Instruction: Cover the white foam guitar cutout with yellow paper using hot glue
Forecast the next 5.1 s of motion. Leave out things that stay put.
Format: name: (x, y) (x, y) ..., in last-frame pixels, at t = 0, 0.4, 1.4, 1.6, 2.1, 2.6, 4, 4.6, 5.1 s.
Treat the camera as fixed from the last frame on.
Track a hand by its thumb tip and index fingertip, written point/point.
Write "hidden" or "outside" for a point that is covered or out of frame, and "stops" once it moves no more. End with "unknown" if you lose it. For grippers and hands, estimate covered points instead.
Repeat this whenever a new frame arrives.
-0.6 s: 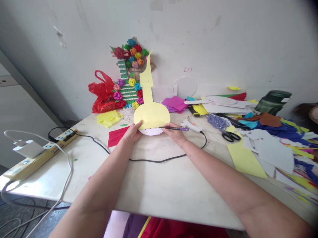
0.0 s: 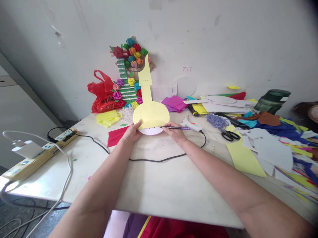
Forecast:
black and purple pen: (176, 128) (176, 128) (182, 127) (180, 127) (176, 128) (176, 128) (177, 128) (177, 128) (169, 126)
right hand: (163, 128)/(163, 127) (163, 128)/(163, 128) (175, 119)/(173, 120) (174, 120)/(175, 118) (167, 125)/(170, 120) (167, 124)/(169, 121) (167, 126)/(171, 121) (171, 125)/(172, 118) (175, 126)/(170, 117)

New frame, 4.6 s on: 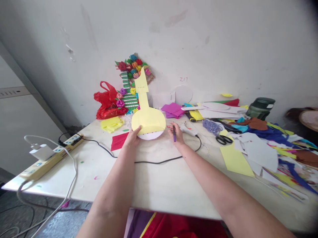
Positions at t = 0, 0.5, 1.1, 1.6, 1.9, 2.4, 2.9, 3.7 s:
black and purple pen: (174, 133) (167, 131) (168, 134) (168, 135) (167, 134) (171, 133) (170, 124) (175, 123)
right hand: (169, 130)/(170, 124) (173, 131)/(168, 123) (172, 130)/(167, 126) (172, 131)/(167, 127) (171, 130)/(166, 128) (171, 127)/(169, 119) (169, 127)/(172, 116) (171, 127)/(170, 126)

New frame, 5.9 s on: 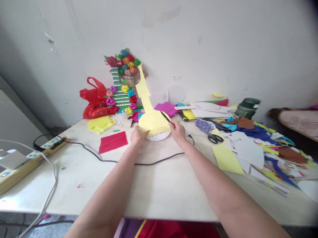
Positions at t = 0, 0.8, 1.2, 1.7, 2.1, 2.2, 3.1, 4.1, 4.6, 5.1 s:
black and purple pen: (167, 118) (147, 121) (126, 120) (114, 117) (111, 120) (112, 119) (118, 113) (153, 129) stops
small purple pen cap: hidden hidden hidden hidden hidden hidden (130, 117) (160, 123) (156, 126) (155, 126)
left hand: (148, 132)/(142, 126) (149, 124)/(149, 128) (131, 119)/(131, 123) (117, 119)/(121, 123) (113, 123)/(118, 125) (113, 123)/(119, 126) (119, 117)/(123, 121) (151, 132)/(152, 137) stops
right hand: (170, 123)/(170, 125) (150, 129)/(150, 129) (144, 130)/(142, 134) (128, 126)/(127, 125) unknown

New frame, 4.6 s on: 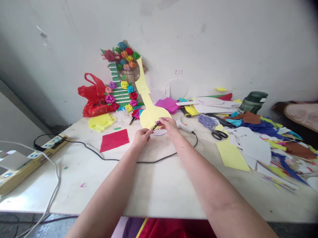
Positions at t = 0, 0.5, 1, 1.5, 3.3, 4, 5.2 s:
yellow paper-covered foam guitar cutout: (153, 112) (153, 112) (153, 112) (153, 112) (154, 112) (156, 119) (157, 124)
black and purple pen: (154, 128) (153, 127) (153, 126) (127, 116) stops
white hot glue gun: (184, 126) (184, 126) (184, 126) (184, 126) (184, 126) (181, 125) (181, 115)
left hand: (153, 129)/(153, 135) (153, 128)/(153, 134) (148, 131)/(147, 132) (127, 123)/(127, 126) (148, 124)/(149, 124) (144, 126)/(146, 127) (146, 128)/(143, 125)
right hand: (160, 118)/(159, 119) (158, 119)/(157, 121) (163, 114)/(161, 115) (158, 118)/(157, 118) (172, 118)/(170, 113) (183, 129)/(186, 126) (176, 121)/(178, 121)

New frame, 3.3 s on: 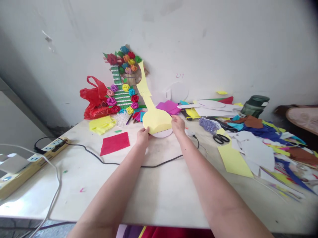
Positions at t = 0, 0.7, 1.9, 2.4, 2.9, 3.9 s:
yellow paper-covered foam guitar cutout: (155, 115) (158, 122) (159, 128) (157, 125) stops
white hot glue gun: (188, 132) (184, 129) (183, 119) (178, 121) (180, 119) (174, 119)
left hand: (149, 127)/(150, 128) (145, 129)/(147, 130) (147, 131)/(144, 128) (146, 131)/(144, 128) (146, 129)/(143, 126) (147, 135)/(148, 129)
right hand: (173, 121)/(171, 116) (185, 133)/(187, 129) (177, 125)/(179, 125) (172, 127)/(173, 126) (172, 124)/(173, 123) (169, 125)/(170, 124)

